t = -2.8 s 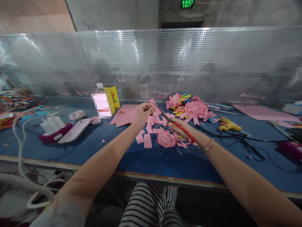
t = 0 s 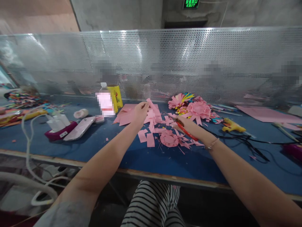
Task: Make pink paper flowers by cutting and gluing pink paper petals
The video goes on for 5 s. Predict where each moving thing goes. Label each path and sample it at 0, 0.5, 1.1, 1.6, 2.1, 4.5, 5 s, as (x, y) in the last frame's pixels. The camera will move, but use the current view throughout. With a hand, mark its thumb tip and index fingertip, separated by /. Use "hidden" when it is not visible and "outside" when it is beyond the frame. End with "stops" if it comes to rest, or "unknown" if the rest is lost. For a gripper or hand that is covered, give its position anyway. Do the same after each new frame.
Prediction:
pink paper ribbon strip: (151, 105) (156, 110) (166, 122) (164, 125) (164, 126) (164, 118) (165, 119)
yellow hot glue gun: (232, 126) (232, 126) (232, 126) (232, 126) (232, 126) (216, 96) (186, 107)
left hand: (150, 103)/(151, 107) (156, 112)/(156, 111) (166, 125)/(163, 125) (166, 125)/(159, 125) (167, 125)/(160, 125) (166, 119)/(162, 122) (167, 120)/(162, 125)
right hand: (173, 126)/(175, 124) (176, 127)/(179, 122) (178, 126)/(179, 123) (165, 140)/(167, 136) (167, 137)/(169, 136) (206, 105)/(215, 98) (187, 114)/(190, 109)

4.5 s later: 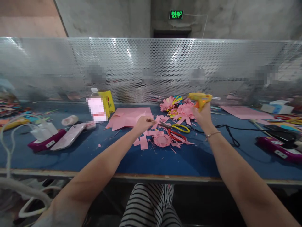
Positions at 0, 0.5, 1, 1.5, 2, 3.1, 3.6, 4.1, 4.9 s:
pink paper ribbon strip: (156, 121) (157, 121) (157, 121) (157, 120) (157, 118) (161, 119) (166, 116) (165, 117) (175, 110)
yellow hot glue gun: (201, 99) (175, 110) (174, 110) (175, 109) (176, 110) (189, 129) stops
pink paper rosette flower: (162, 139) (162, 139) (162, 139) (162, 139) (162, 139) (162, 139) (162, 139) (161, 141) (158, 120)
left hand: (158, 122)/(154, 125) (159, 123)/(154, 128) (160, 123)/(154, 128) (158, 122)/(153, 126) (157, 121)/(153, 124) (161, 121)/(159, 121) (160, 137)/(161, 128) (157, 136)/(161, 131) (155, 118)/(152, 116)
right hand: (193, 107)/(200, 100) (177, 116)/(180, 111) (177, 116)/(179, 112) (178, 116)/(180, 111) (176, 117)/(181, 110) (160, 123)/(164, 126) (166, 121)/(169, 124) (166, 122)/(169, 125) (174, 113)/(175, 115)

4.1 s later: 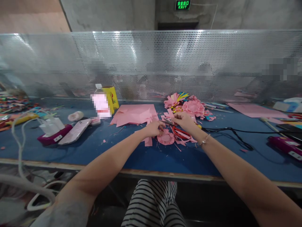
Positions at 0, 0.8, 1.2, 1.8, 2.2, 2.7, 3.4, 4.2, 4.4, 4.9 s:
pink paper ribbon strip: (170, 113) (181, 107) (171, 115) (168, 118) (168, 120) (169, 122) (173, 124) hidden hidden hidden
pink paper rosette flower: (166, 137) (163, 116) (160, 111) (161, 114) (161, 113) (161, 113) (164, 113) (162, 114) (161, 117) (161, 117)
left hand: (162, 133)/(166, 128) (160, 114)/(156, 112) (154, 111)/(151, 111) (156, 111)/(152, 111) (156, 110)/(153, 108) (156, 110)/(154, 108) (159, 111)/(157, 108) (158, 115)/(155, 110) (155, 116)/(157, 115) (156, 116)/(157, 114)
right hand: (171, 119)/(174, 122) (180, 110)/(181, 111) (173, 116)/(178, 120) (168, 121)/(171, 119) (167, 121)/(168, 119) (168, 122)/(169, 118) (169, 120)/(172, 118) (173, 118)/(170, 115) (173, 118)/(169, 117) (174, 121)/(168, 120)

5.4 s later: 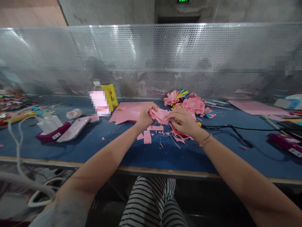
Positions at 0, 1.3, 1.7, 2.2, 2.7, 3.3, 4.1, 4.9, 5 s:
right hand: (172, 120)/(167, 120) (173, 120)/(168, 115) (172, 121)/(167, 117) (172, 120)/(167, 116) (173, 120)/(167, 115) (172, 120)/(167, 116) (171, 120)/(165, 118) (173, 122)/(166, 116) (175, 119)/(169, 112)

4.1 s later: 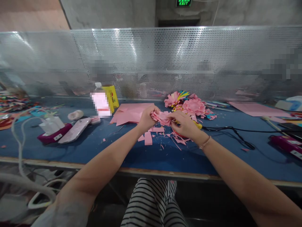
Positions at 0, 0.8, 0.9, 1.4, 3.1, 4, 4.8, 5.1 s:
pink paper rosette flower: (163, 117) (162, 119) (163, 118) (162, 119) (155, 108) (156, 108) (156, 105) (159, 114)
left hand: (158, 118)/(158, 115) (153, 117)/(158, 118) (152, 117)/(158, 118) (154, 116)/(159, 118) (156, 111)/(152, 106) (155, 108)/(153, 106) (155, 106)/(153, 104) (159, 111)/(157, 107)
right hand: (172, 122)/(166, 119) (174, 123)/(167, 117) (176, 120)/(170, 113) (169, 120)/(170, 114) (175, 113)/(176, 111) (165, 124)/(165, 129) (183, 106)/(184, 110) (207, 101)/(203, 104)

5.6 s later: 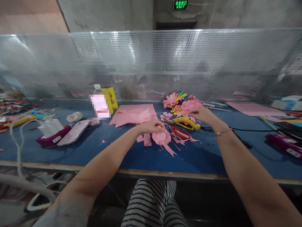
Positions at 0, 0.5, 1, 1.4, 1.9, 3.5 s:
pink paper ribbon strip: (169, 150) (167, 149) (163, 147) stops
left hand: (163, 131)/(166, 131) (161, 133)/(165, 129) (162, 133)/(165, 127) (163, 133)/(165, 128) (162, 133)/(165, 129) (161, 120)/(161, 120)
right hand: (189, 115)/(188, 117) (180, 124)/(179, 127) (181, 136)/(184, 135) (183, 137)/(187, 137) (181, 134)/(188, 135) (175, 121)/(175, 120)

